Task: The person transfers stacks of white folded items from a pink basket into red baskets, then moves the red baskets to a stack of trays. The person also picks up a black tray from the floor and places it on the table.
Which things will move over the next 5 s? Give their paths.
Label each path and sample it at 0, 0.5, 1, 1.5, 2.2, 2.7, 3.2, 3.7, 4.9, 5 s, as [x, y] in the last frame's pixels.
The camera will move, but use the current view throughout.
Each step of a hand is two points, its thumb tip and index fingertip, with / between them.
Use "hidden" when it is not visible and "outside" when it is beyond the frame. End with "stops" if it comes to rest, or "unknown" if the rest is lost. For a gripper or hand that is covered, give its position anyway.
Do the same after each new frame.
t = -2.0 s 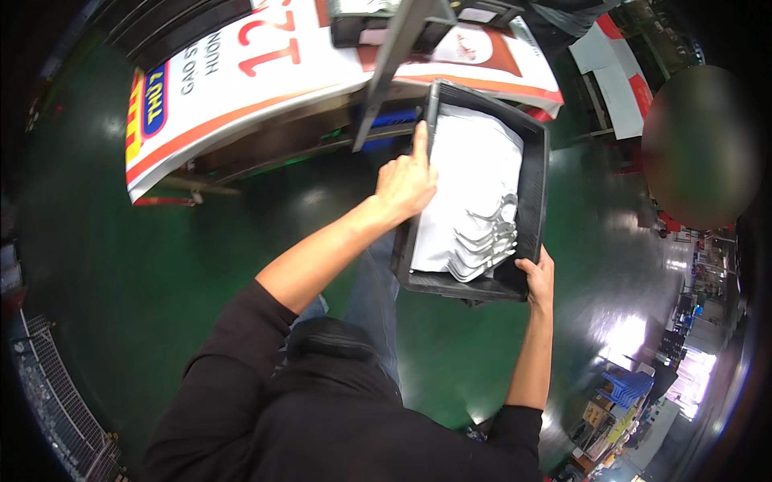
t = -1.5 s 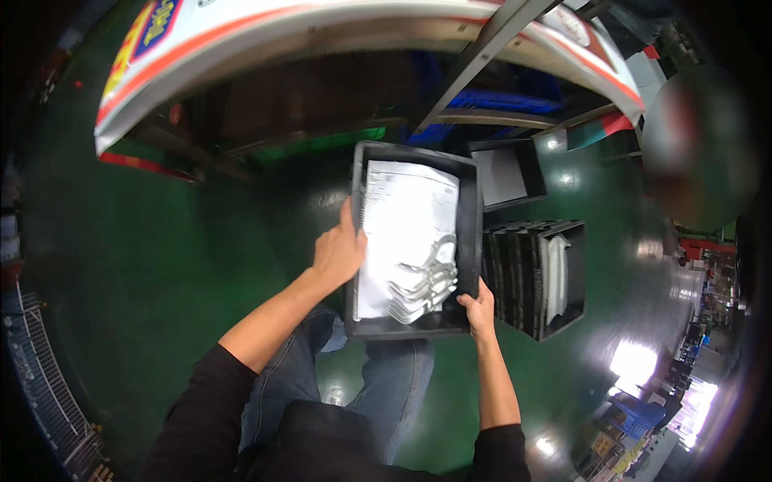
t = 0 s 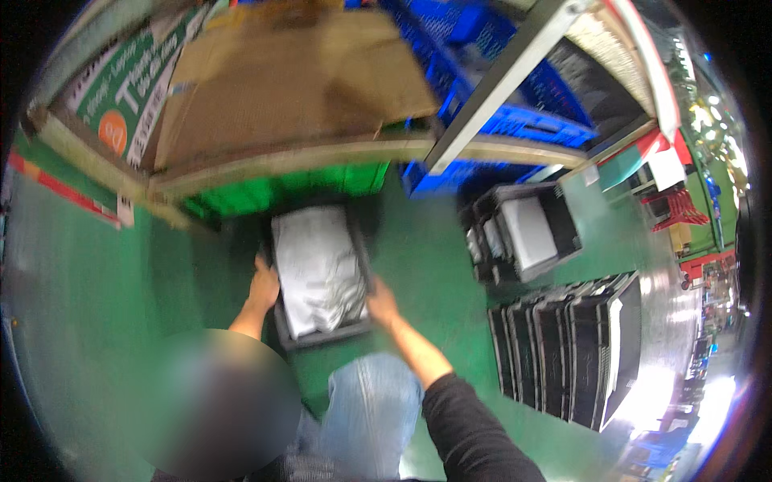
left hand: [272, 268]/[254, 253] [253, 294]/[242, 285] outside unknown
right hand: [368, 296]/[373, 276] [395, 319]/[414, 292] outside outside [651, 287]/[643, 279] [625, 335]/[612, 329] [631, 268]/[619, 262] [629, 292]/[617, 289] stops

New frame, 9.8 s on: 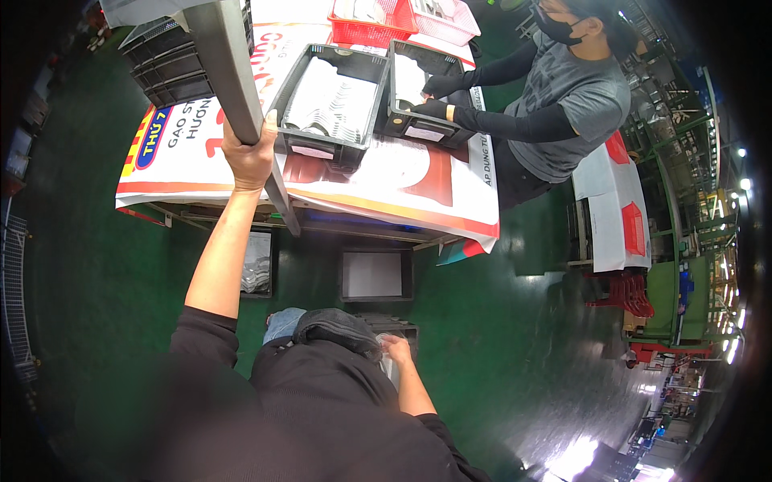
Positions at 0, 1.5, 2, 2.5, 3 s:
left hand: [272, 117]/[256, 106] [264, 117]/[253, 114] [268, 115]/[254, 105] [274, 114]/[258, 103] [285, 125]/[263, 95]
right hand: [383, 344]/[380, 337] [379, 339]/[377, 331] [380, 339]/[378, 332] [379, 351]/[378, 343] [296, 443]/[299, 436]

